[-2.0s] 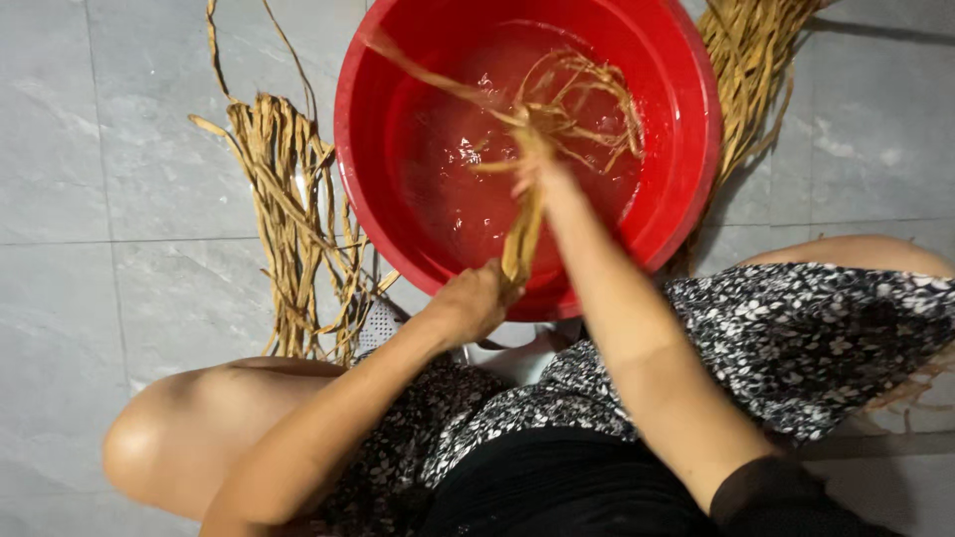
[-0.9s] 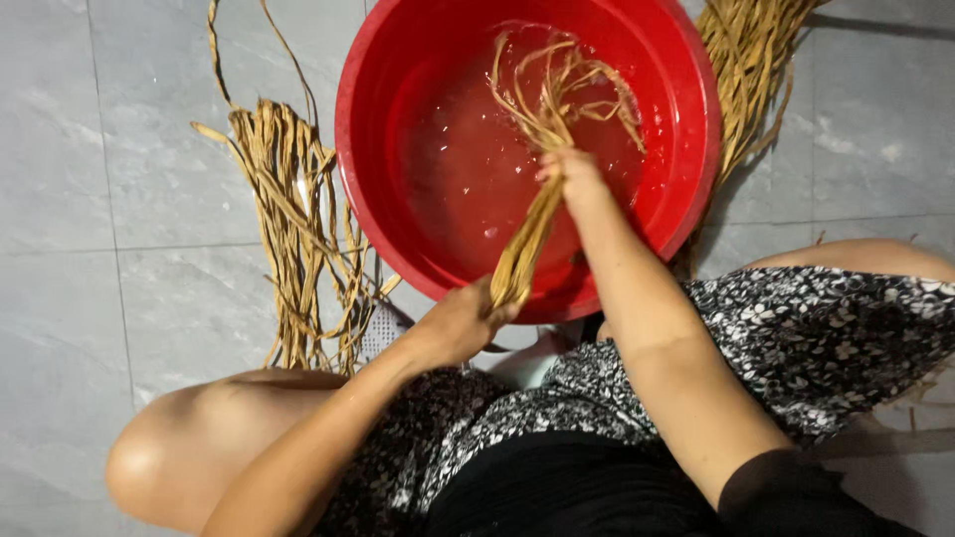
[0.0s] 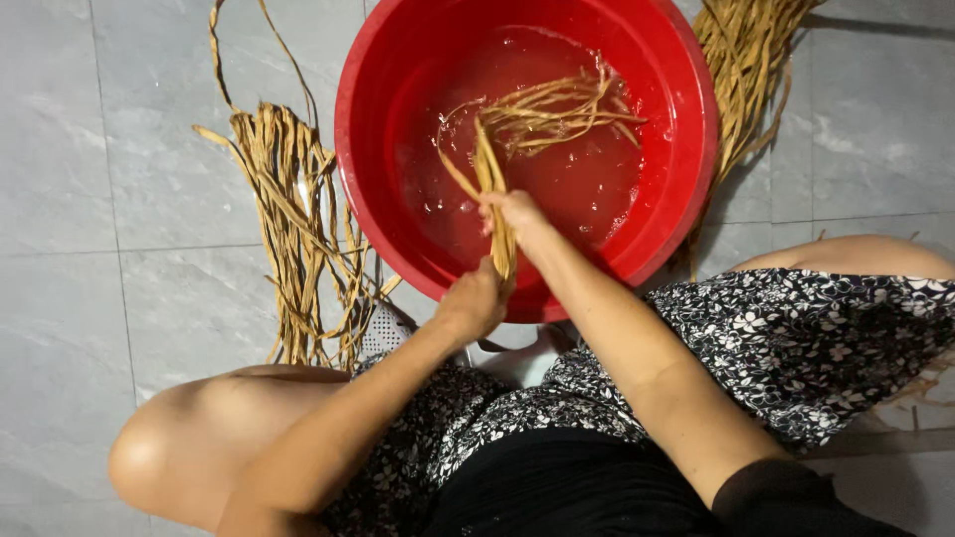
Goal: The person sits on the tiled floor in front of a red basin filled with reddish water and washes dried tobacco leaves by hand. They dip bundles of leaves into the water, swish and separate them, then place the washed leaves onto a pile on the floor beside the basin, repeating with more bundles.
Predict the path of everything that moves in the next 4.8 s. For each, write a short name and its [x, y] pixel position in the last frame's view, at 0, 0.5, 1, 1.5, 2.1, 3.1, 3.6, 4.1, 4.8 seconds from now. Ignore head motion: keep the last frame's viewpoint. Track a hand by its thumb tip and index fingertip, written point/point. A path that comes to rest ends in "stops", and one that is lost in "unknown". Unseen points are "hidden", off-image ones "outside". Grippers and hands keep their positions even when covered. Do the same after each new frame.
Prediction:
small bundle of wet tobacco leaves: [492, 157] [510, 125] [481, 84] [531, 88] [537, 98] hidden hidden hidden hidden
left hand: [502, 287]/[484, 272] [475, 220]/[454, 178] [492, 245]/[490, 223] [451, 230]/[453, 205] [465, 230]/[466, 208] [454, 173]/[453, 139] [414, 198]/[411, 163] [402, 226]/[395, 193] [407, 240]/[401, 204]
right hand: [468, 184]/[467, 191] [596, 91]/[570, 110] [456, 197]/[446, 208] [548, 166]/[554, 168] [550, 193]/[559, 184] unknown

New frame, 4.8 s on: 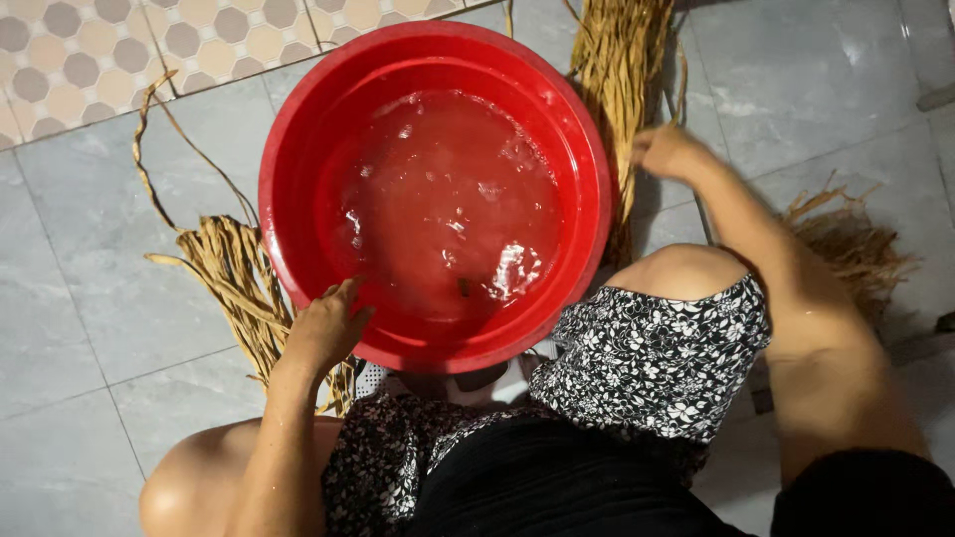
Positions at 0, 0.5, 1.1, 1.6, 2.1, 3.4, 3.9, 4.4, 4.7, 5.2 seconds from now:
large bundle of dried tobacco leaves: [246, 291] [246, 291] [246, 291] [271, 318] [355, 311] hidden [431, 72] [469, 166] stops
long twisted tobacco leaf strand: hidden hidden hidden hidden hidden [251, 265] [251, 265] [251, 265] [251, 265] [212, 224]
left hand: [369, 309]/[356, 277] [381, 313]/[366, 282] [229, 304]/[208, 304] [313, 303]/[254, 333] [388, 300]/[350, 278] unknown
right hand: [613, 154]/[618, 142] [555, 87]/[532, 45] [572, 114]/[548, 81] [611, 111]/[596, 81] [578, 122]/[558, 91] [570, 76]/[545, 36] [553, 105]/[526, 62] [593, 111]/[574, 75] [608, 114]/[593, 83] [622, 128]/[609, 105]

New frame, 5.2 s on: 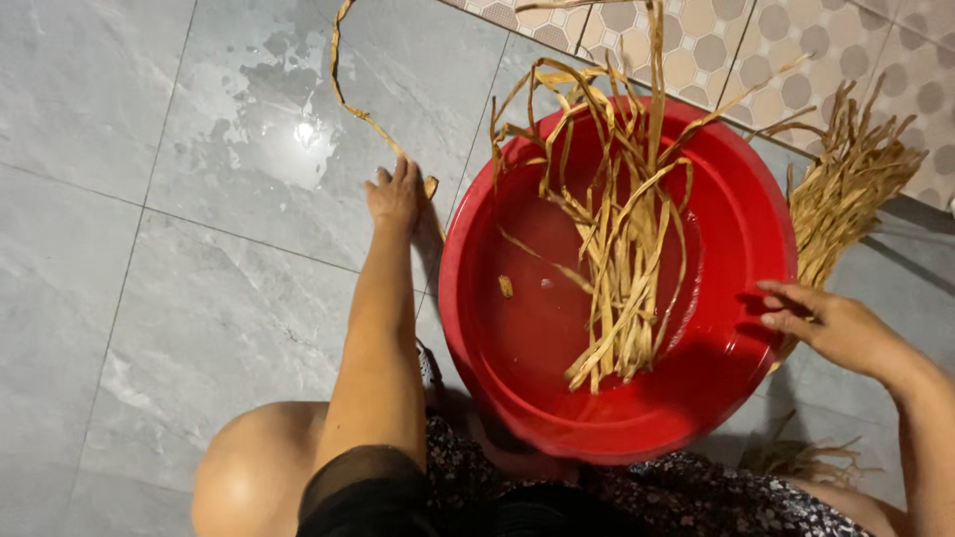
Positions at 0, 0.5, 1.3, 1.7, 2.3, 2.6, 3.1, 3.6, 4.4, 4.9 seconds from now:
large bundle of dried tobacco leaves: [624, 246] [624, 246] [624, 246] [624, 246] [611, 232] [578, 233] [572, 232] [564, 235] [569, 268] [569, 268]
long twisted tobacco leaf strand: [400, 155] [381, 220] hidden hidden hidden hidden hidden hidden hidden hidden
thin bunch of wet tobacco leaves: hidden hidden hidden hidden hidden hidden hidden hidden [566, 325] [529, 280]
left hand: [415, 180]/[416, 148] [414, 219]/[403, 212] unknown
right hand: [771, 316]/[767, 283] [769, 305]/[766, 269] [774, 275]/[775, 231] [769, 258]/[772, 231] [615, 261]/[628, 244] [532, 297]/[549, 273] [547, 294]/[543, 292] [530, 268]/[518, 264] [602, 259]/[586, 262] [622, 249]/[577, 243]

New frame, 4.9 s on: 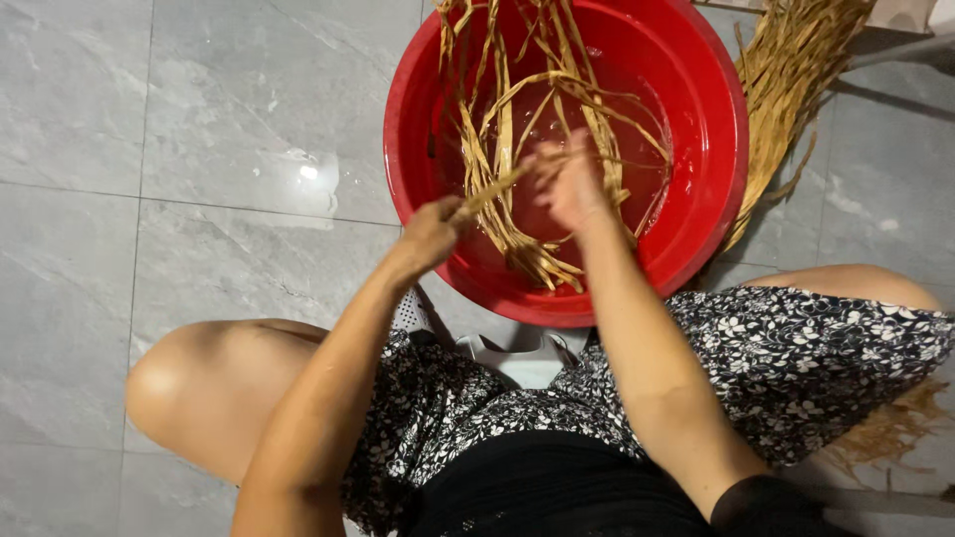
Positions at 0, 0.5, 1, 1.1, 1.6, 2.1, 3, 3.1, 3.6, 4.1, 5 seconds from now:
thin bunch of wet tobacco leaves: [495, 188] [468, 163] [341, 58] [384, 66] [456, 133] [465, 135] [355, 92] [354, 85] [388, 124] [471, 152] [293, 101]
left hand: [468, 215]/[476, 215] [393, 179]/[411, 201] [376, 141]/[381, 131] [405, 153]/[410, 149] [467, 177]/[477, 184] [474, 181]/[481, 192] [353, 129]/[374, 126] [364, 127]/[382, 115] [412, 151]/[427, 154] [498, 212]/[494, 226] [323, 128]/[350, 133]
right hand: [579, 135]/[537, 147] [623, 133]/[595, 147] [493, 168]/[501, 156] [484, 172]/[488, 175] [515, 189]/[512, 194] [493, 177]/[483, 197] [531, 177]/[522, 182] [490, 213]/[493, 208] [518, 212]/[514, 214] [494, 175]/[494, 186] [601, 158]/[579, 164]

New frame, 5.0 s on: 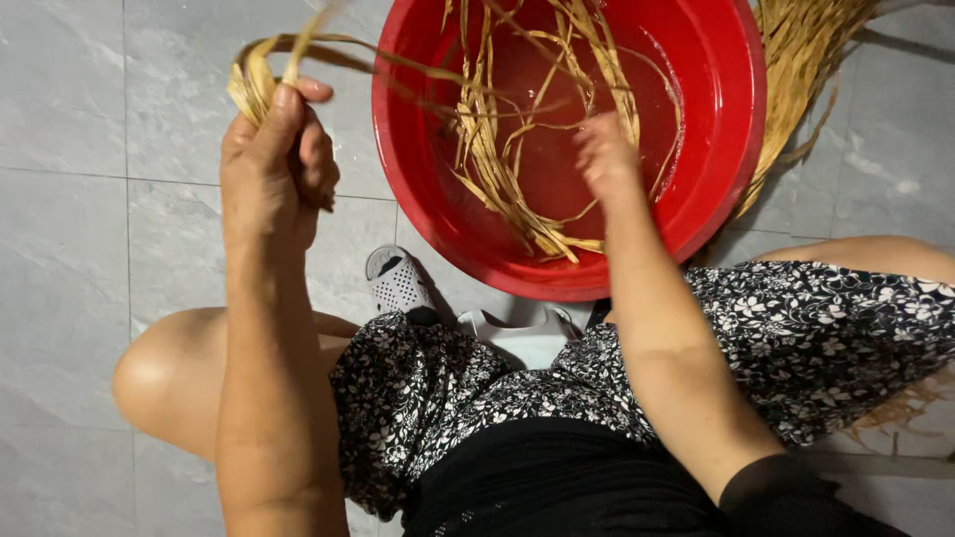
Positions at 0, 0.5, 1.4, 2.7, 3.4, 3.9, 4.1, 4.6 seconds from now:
thin bunch of wet tobacco leaves: [269, 67] [399, 100] [472, 129] [382, 103] [468, 134] [482, 145] [466, 140] [399, 119]
left hand: [304, 96]/[333, 101] [444, 138]/[459, 145] [499, 159]/[505, 161] [423, 128]/[432, 132] [494, 165]/[497, 170] [500, 180]/[504, 196] [490, 171]/[495, 184] [404, 161]/[407, 152]
right hand: [606, 122]/[583, 129] [547, 156]/[541, 161] [563, 99]/[543, 101] [565, 175]/[566, 182] [507, 128]/[496, 124] [567, 103]/[552, 113] [516, 125]/[505, 133] [654, 121]/[635, 125]

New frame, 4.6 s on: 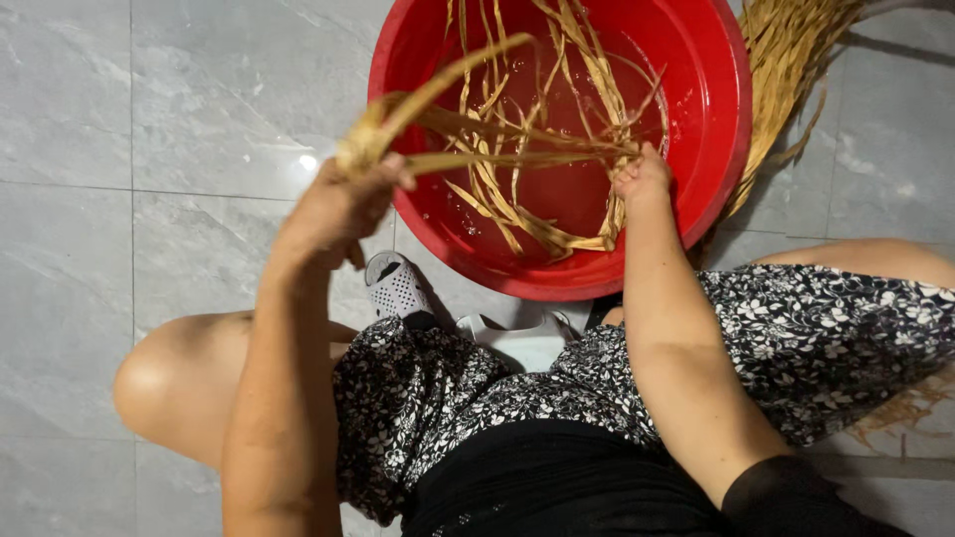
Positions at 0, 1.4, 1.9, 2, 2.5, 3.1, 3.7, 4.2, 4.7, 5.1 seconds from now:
thin bunch of wet tobacco leaves: [395, 127] [257, 69] [399, 94] [439, 108] [481, 129] [313, 66] [470, 125] [480, 135] [257, 71] [276, 75]
left hand: [400, 165]/[403, 156] [191, 54]/[213, 41] [438, 111]/[445, 107] [463, 134]/[464, 126] [500, 199]/[500, 199] [331, 78]/[349, 80] [499, 160]/[503, 155] [505, 183]/[500, 210] [270, 86]/[302, 108] [297, 77]/[309, 57]
right hand: [646, 125]/[628, 130] [598, 152]/[604, 158] [531, 124]/[524, 119] [502, 130]/[499, 128] [520, 138]/[512, 148] [559, 173]/[560, 169] [555, 90]/[544, 93] [564, 116]/[547, 132] [665, 101]/[626, 109] [542, 172]/[540, 176]

